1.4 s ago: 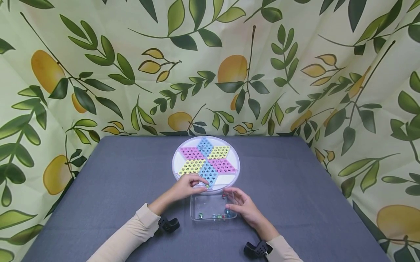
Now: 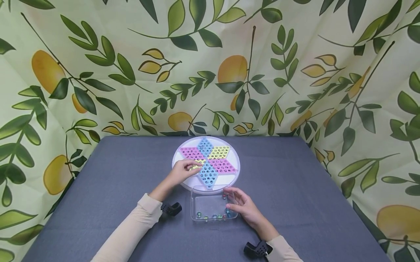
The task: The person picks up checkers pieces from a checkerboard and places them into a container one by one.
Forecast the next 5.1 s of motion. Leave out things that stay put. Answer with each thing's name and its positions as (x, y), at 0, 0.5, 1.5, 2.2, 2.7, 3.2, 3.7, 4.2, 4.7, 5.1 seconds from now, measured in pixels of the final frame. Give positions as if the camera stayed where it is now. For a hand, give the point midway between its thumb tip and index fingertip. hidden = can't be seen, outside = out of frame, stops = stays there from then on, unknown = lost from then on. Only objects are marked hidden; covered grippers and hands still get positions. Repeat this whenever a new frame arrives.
blue glass marble: hidden hidden hidden hidden (199, 148) (200, 149) (199, 149) (199, 151) (199, 154) (197, 162)
left hand: (202, 169) (200, 164) (199, 150) (202, 148) (203, 148) (205, 151) (206, 151) (207, 152) (206, 156) (207, 164)

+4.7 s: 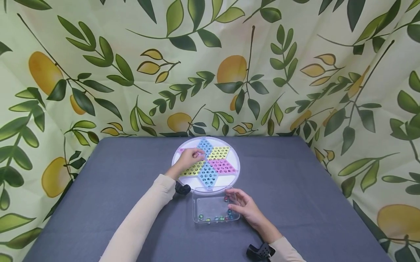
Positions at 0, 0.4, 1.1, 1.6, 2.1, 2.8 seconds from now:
blue glass marble: (198, 155) (196, 162) (198, 170) (198, 183) (198, 194) (196, 205)
left hand: (206, 157) (207, 165) (206, 173) (206, 187) (200, 197) (196, 198)

